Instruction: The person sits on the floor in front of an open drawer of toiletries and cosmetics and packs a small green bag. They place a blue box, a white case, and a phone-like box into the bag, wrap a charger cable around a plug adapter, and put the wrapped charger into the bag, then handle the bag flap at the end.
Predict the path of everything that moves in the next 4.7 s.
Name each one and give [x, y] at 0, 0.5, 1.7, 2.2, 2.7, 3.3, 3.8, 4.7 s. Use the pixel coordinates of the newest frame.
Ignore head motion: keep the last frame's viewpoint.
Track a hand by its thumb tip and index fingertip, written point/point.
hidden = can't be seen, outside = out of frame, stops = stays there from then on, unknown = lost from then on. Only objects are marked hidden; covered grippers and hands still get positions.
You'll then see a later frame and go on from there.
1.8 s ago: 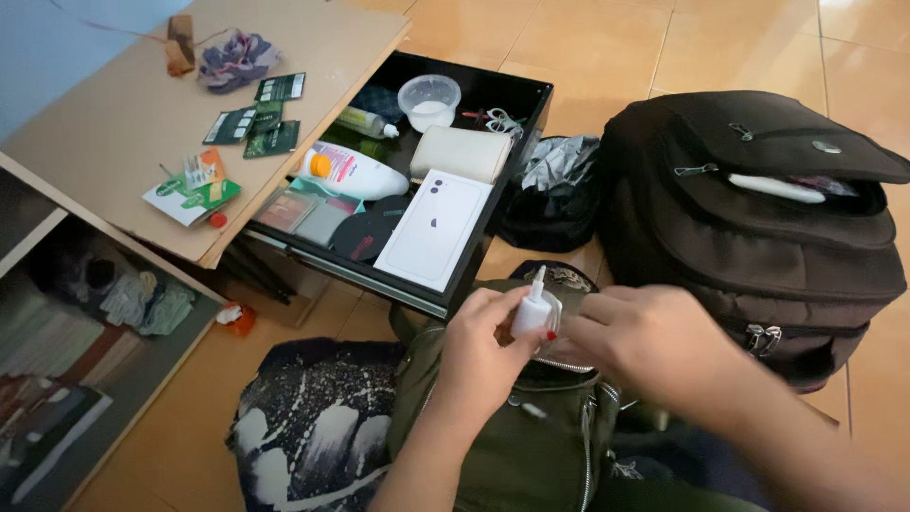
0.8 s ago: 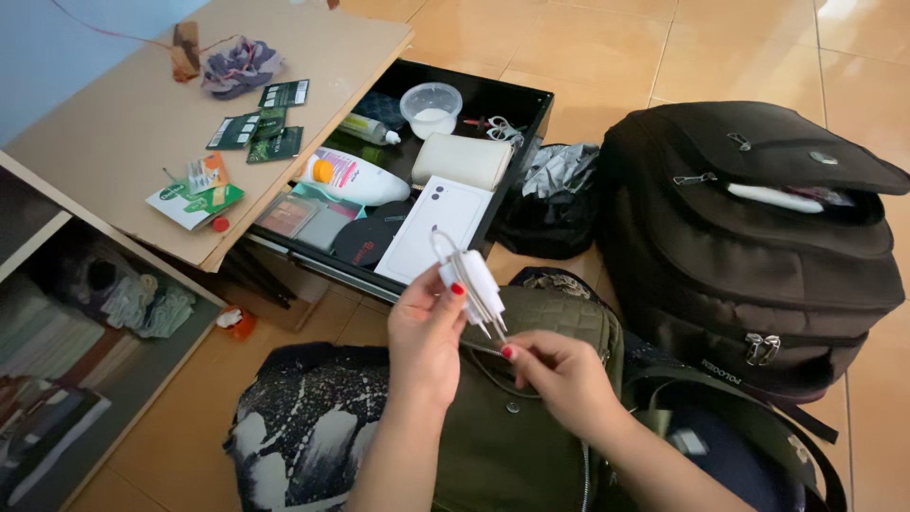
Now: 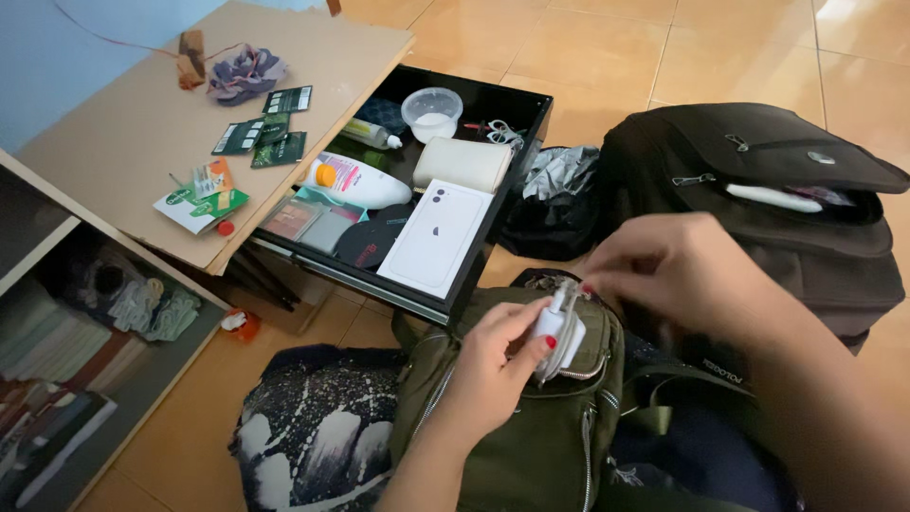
white charger with tightly wrapped cable: [557, 336] [539, 305] [525, 296] [530, 297] [531, 298] [539, 307] [547, 309] [526, 301]
left hand: [547, 340]/[549, 301] [517, 296]/[531, 280] [516, 293]/[510, 271] [529, 297]/[520, 275] [517, 307]/[519, 274] [536, 326]/[527, 289] [541, 325]/[533, 290] [523, 316]/[509, 282]
right hand: [598, 288]/[595, 269] [561, 325]/[550, 318] [561, 319]/[560, 295] [562, 319]/[557, 298] [563, 322]/[564, 305] [566, 334]/[569, 317] [573, 337]/[574, 327] [553, 333]/[556, 307]

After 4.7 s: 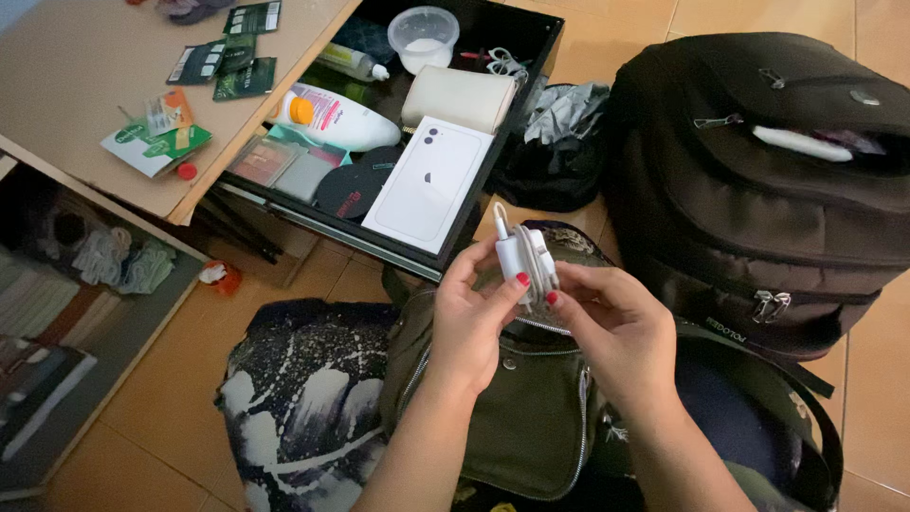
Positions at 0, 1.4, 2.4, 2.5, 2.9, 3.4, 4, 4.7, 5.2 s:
white charger with tightly wrapped cable: [525, 263] [538, 268] [524, 258] [506, 250] [432, 224] [241, 169] [168, 103] [126, 96] [126, 96]
left hand: [522, 280]/[505, 241] [543, 297]/[521, 244] [523, 278]/[507, 238] [513, 268]/[498, 230] [447, 242]/[431, 208] [233, 209]/[218, 182] [139, 241]/[162, 230] [244, 232]/[259, 225] [232, 146]/[220, 135]
right hand: [555, 299]/[558, 270] [571, 276]/[567, 255] [558, 269]/[561, 252] [544, 274]/[550, 248] [491, 254]/[480, 214] [317, 201]/[319, 167] [213, 115]/[225, 110] [306, 140]/[300, 106] [406, 133]/[390, 131]

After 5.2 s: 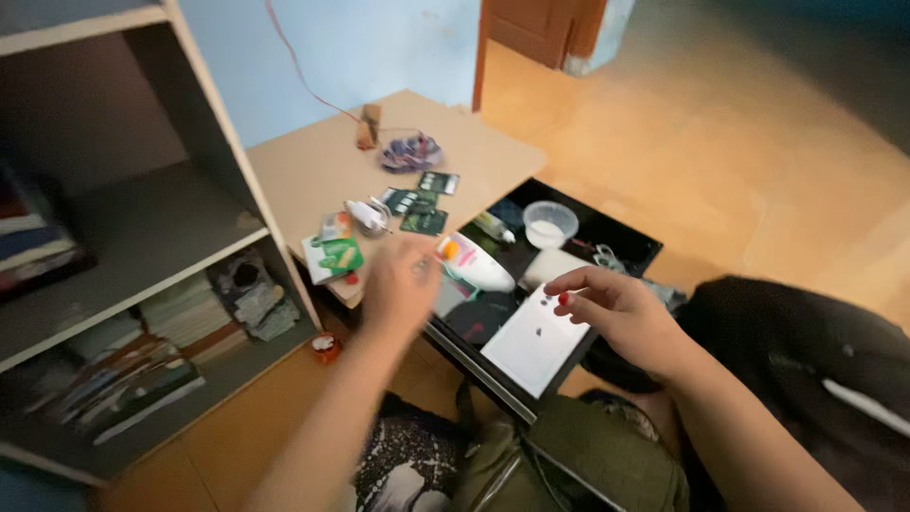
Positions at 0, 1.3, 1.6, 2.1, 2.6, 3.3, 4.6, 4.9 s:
green and orange plaster packets: [333, 253] [362, 253] [352, 250] [332, 237] [306, 187] [139, 78] outside outside
left hand: [433, 263]/[429, 254] [355, 242]/[356, 227] [324, 241]/[326, 215] [325, 248]/[275, 223] [298, 206]/[300, 192] [129, 104]/[113, 73] outside outside
right hand: [570, 302]/[554, 294] [404, 266]/[395, 251] [389, 263]/[366, 231] [389, 224]/[386, 219] [332, 209]/[320, 197] [176, 86]/[167, 79] outside outside

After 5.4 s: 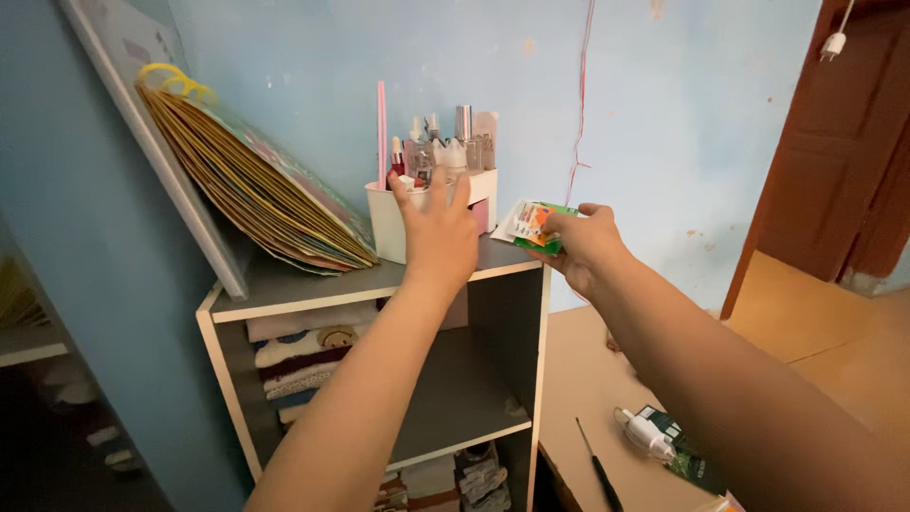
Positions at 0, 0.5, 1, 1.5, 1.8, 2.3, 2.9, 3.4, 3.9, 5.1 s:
green and orange plaster packets: [535, 226] [537, 221] [529, 210] [465, 212] [472, 211] [460, 214] hidden hidden hidden hidden
small pink organizer drawer: [479, 218] [479, 219] [489, 227] [467, 235] [467, 235] [465, 236] [456, 237] [463, 234] stops
left hand: [463, 228]/[460, 216] [458, 225]/[451, 204] [476, 239]/[481, 203] [405, 201]/[405, 179] [413, 200]/[409, 180] [416, 201]/[410, 179] [421, 203]/[410, 177] [437, 207]/[403, 173] [434, 207]/[401, 175] [436, 207]/[360, 161]
right hand: [546, 229]/[582, 209] [549, 224]/[581, 203] [548, 210]/[573, 191] [485, 195]/[485, 203] [492, 191]/[493, 208] [474, 201]/[477, 202] [474, 240]/[467, 224] [485, 235]/[479, 223] [468, 232]/[477, 203] [475, 247]/[481, 226]

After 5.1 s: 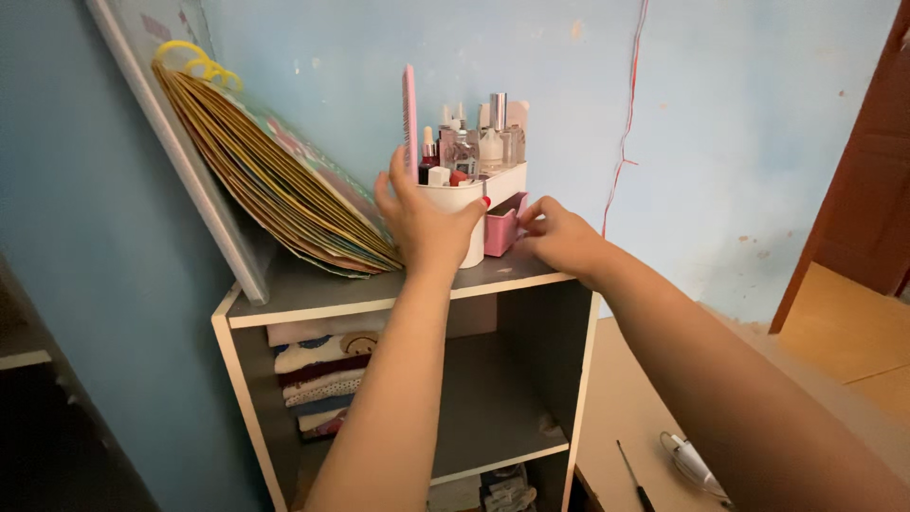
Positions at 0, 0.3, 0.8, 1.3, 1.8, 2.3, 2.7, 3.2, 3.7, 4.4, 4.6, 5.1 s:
white cosmetics organizer: [471, 210] [467, 212] [471, 213] [471, 214] [469, 212] [458, 216] [465, 213] [474, 267] hidden hidden hidden hidden
left hand: [480, 205]/[398, 151] [489, 210]/[383, 165] [491, 211]/[388, 167] [488, 212]/[391, 170] [489, 212]/[395, 168] [471, 175]/[385, 172] [460, 167]/[384, 149] [566, 246]/[531, 210] outside outside outside outside
right hand: [518, 249]/[524, 226] [492, 256]/[511, 214] [506, 247]/[517, 217] [501, 242]/[518, 217] [514, 247]/[500, 216] [502, 215]/[484, 227] [528, 214]/[532, 179] outside/[872, 472] outside outside outside outside

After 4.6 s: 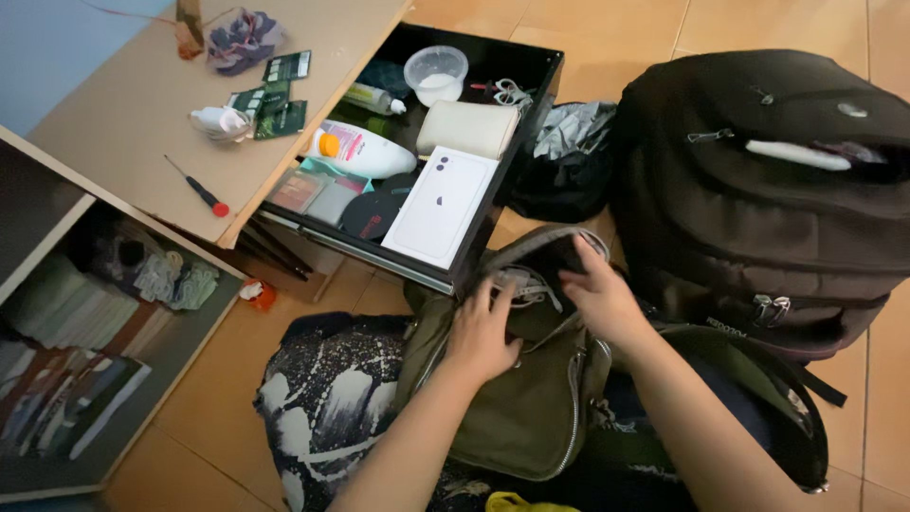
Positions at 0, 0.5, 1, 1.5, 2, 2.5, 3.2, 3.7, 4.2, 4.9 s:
white charger with loosely coiled cable: [528, 290] [526, 314] [523, 343] [531, 343] [545, 330] [530, 342] [537, 371] [609, 302] [586, 300] [505, 333]
left hand: [516, 345]/[508, 283] [518, 351]/[478, 275] [474, 304]/[518, 306] [521, 352]/[530, 319] [529, 336]/[537, 319] [518, 346]/[527, 340] [518, 372]/[492, 283] [517, 306]/[506, 270] [554, 335]/[525, 277] [503, 325]/[476, 277]
right hand: [565, 286]/[575, 237] [517, 306]/[509, 280] [547, 370]/[528, 322] [570, 365]/[563, 306] [565, 352]/[553, 338] [594, 343]/[587, 327] [570, 340]/[541, 303] [589, 318]/[603, 273] [578, 319]/[584, 290] [611, 309]/[600, 293]

